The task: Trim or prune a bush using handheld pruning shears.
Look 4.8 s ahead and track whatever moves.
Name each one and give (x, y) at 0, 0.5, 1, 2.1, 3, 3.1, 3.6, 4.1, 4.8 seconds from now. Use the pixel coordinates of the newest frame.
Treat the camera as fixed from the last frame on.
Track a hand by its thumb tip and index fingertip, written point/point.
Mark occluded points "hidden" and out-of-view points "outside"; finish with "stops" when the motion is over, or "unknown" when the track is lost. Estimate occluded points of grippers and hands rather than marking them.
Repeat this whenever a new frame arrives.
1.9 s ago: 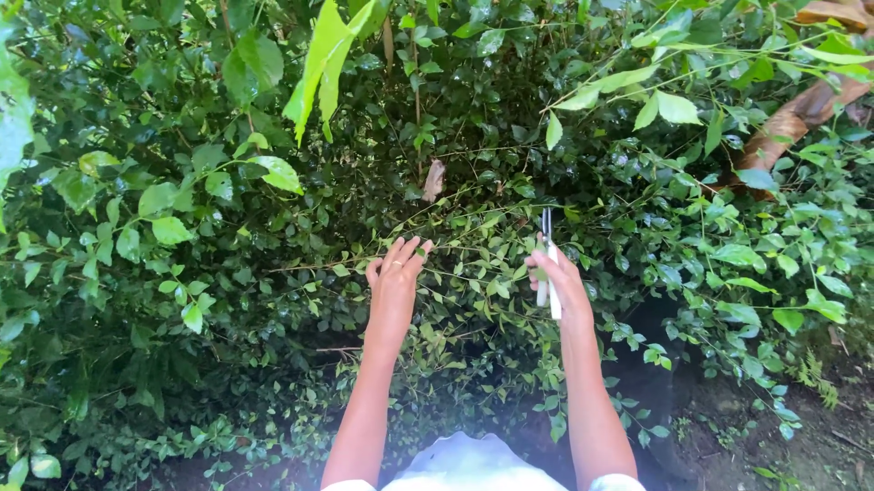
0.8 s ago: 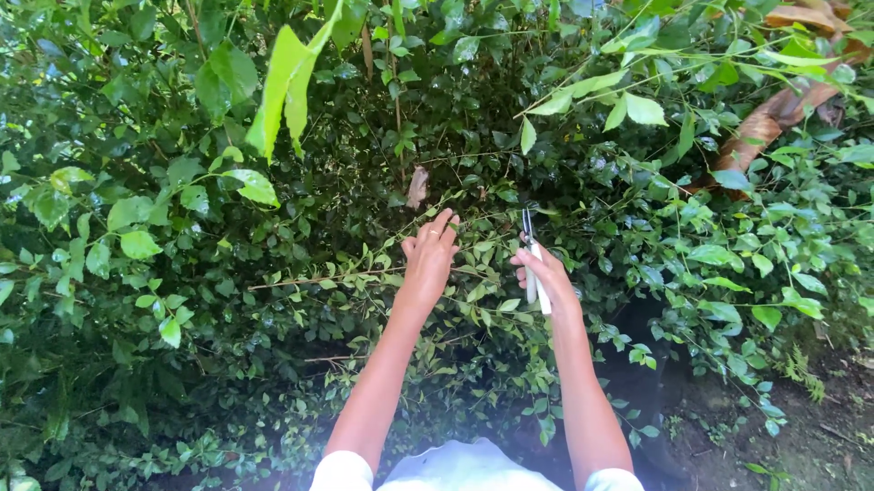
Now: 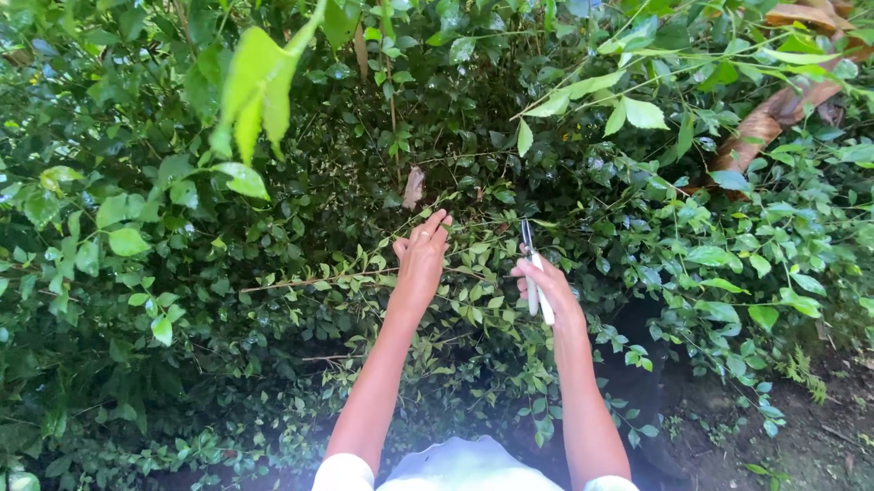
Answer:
white-handled pruning shears: (534, 267) (536, 255) (541, 261) (515, 259) (520, 273) (510, 278) (500, 278) (496, 269) (505, 272)
left hand: (447, 245)/(449, 220) (446, 242)/(453, 227) (445, 243)/(453, 228) (443, 242)/(453, 229) (442, 242)/(449, 229) (445, 240)/(448, 231) (445, 243)/(445, 242) (446, 244)/(446, 243) (442, 239)/(446, 227)
right hand: (516, 261)/(519, 253) (516, 251)/(521, 238) (524, 255)/(523, 242) (503, 248)/(495, 244) (500, 273)/(495, 253) (494, 281)/(489, 263) (485, 275)/(482, 261) (478, 270)/(477, 257) (489, 274)/(484, 255)

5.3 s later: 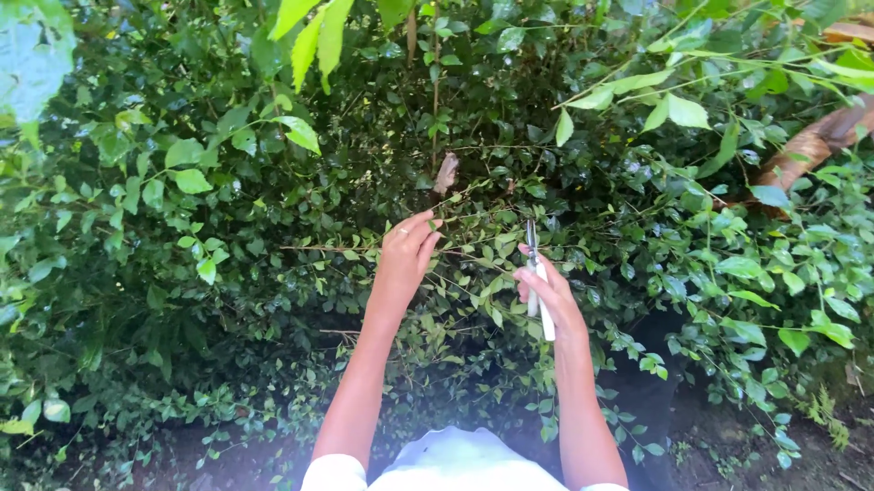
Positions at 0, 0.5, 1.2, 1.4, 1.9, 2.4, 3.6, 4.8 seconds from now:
white-handled pruning shears: (538, 276) (540, 275) (568, 291) (566, 292) (535, 278) (531, 259) (519, 267) (528, 275)
long thin leafy branch: (410, 250) (413, 254) (406, 228) (408, 230) (410, 238) stops
left hand: (439, 236)/(441, 224) (421, 281)/(429, 243) (411, 238)/(412, 234) (410, 233)/(410, 231) (413, 245)/(416, 240) (411, 250)/(418, 239) (413, 250)/(422, 239) (417, 240)/(412, 213)
right hand: (519, 271)/(517, 250) (524, 267)/(520, 246) (558, 282)/(558, 259) (555, 283)/(557, 261) (517, 273)/(517, 255) (514, 251)/(514, 236) (504, 264)/(500, 245) (513, 268)/(508, 251)

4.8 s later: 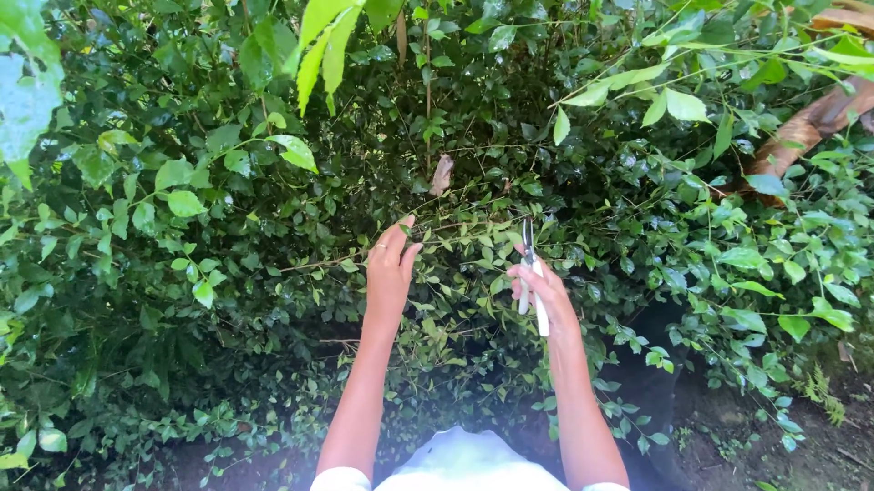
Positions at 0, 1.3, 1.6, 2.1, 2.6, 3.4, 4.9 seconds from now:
white-handled pruning shears: (533, 273) (525, 281) (527, 283) (525, 287) (521, 288) (523, 286) (536, 273)
left hand: (420, 244)/(413, 217) (401, 265)/(402, 242) (407, 247)/(403, 239) (402, 241)/(396, 241) (403, 247)/(406, 241) (433, 253)/(428, 225) (454, 254)/(446, 226)
right hand: (518, 266)/(511, 250) (512, 274)/(510, 252) (513, 277)/(515, 258) (511, 280)/(513, 258) (508, 281)/(511, 260) (507, 278)/(510, 256) (517, 277)/(524, 247)

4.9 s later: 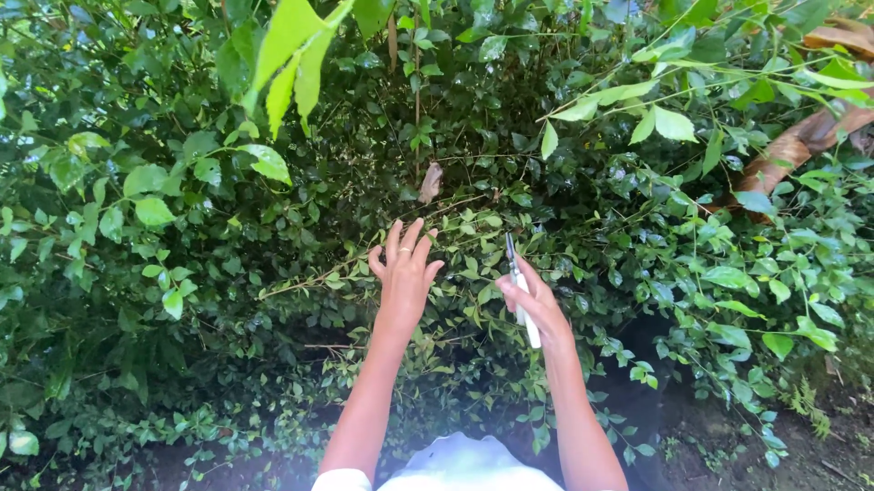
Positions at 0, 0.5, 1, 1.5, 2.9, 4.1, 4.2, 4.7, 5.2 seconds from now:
white-handled pruning shears: (520, 284) (509, 281) (505, 265) (504, 265) (497, 255) (500, 291) (496, 298) (477, 288) (474, 277)
left hand: (439, 262)/(431, 234) (452, 257)/(446, 228) (454, 259)/(449, 234) (454, 261)/(449, 236) (444, 259)/(443, 232) (423, 258)/(432, 228) stops
right hand: (500, 288)/(510, 257) (488, 283)/(495, 256) (482, 266)/(486, 244) (484, 272)/(484, 250) (474, 258)/(476, 244) (478, 295)/(483, 266) (474, 302)/(479, 273) (455, 285)/(461, 268) (453, 275)/(454, 260)

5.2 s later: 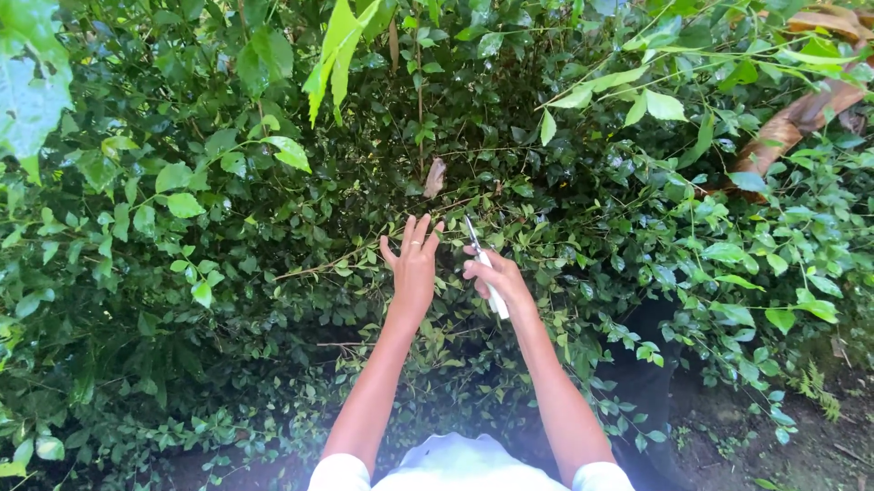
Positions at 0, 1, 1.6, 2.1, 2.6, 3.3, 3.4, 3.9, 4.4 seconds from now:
white-handled pruning shears: (485, 265) (482, 256) (478, 249) (481, 251) (475, 238) (482, 248) (482, 250) (490, 260) (491, 262)
right hand: (465, 263)/(464, 250) (458, 256)/(467, 240) (457, 250)/(458, 241) (459, 247)/(471, 232) (454, 238)/(461, 228) (459, 246)/(463, 236) (459, 246)/(466, 235) (464, 267)/(476, 235) (480, 251)/(483, 232)

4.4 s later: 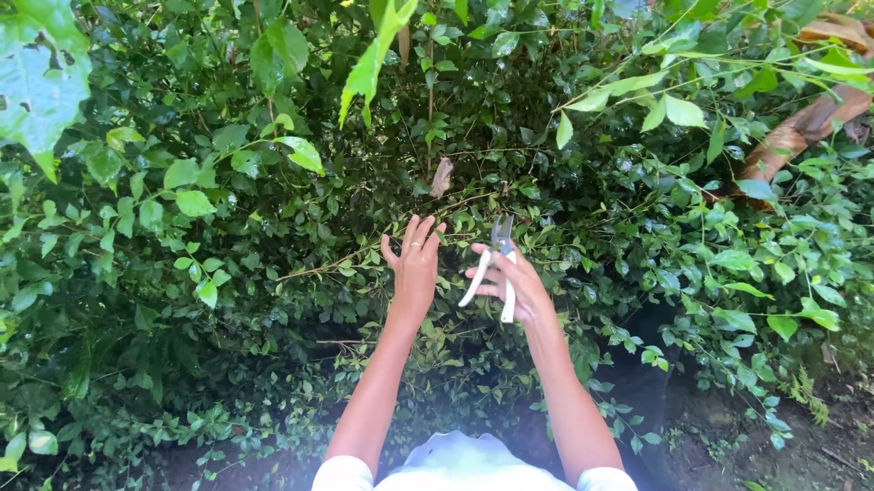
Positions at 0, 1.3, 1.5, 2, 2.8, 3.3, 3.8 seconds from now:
white-handled pruning shears: (498, 265) (513, 260) (515, 259) (541, 245) (548, 241) (545, 242) (534, 237)
right hand: (488, 253)/(490, 233) (503, 260)/(494, 263) (507, 259)/(504, 268) (533, 251)/(520, 247) (547, 240)/(536, 265) (563, 240)/(543, 269) (519, 259)/(515, 246)

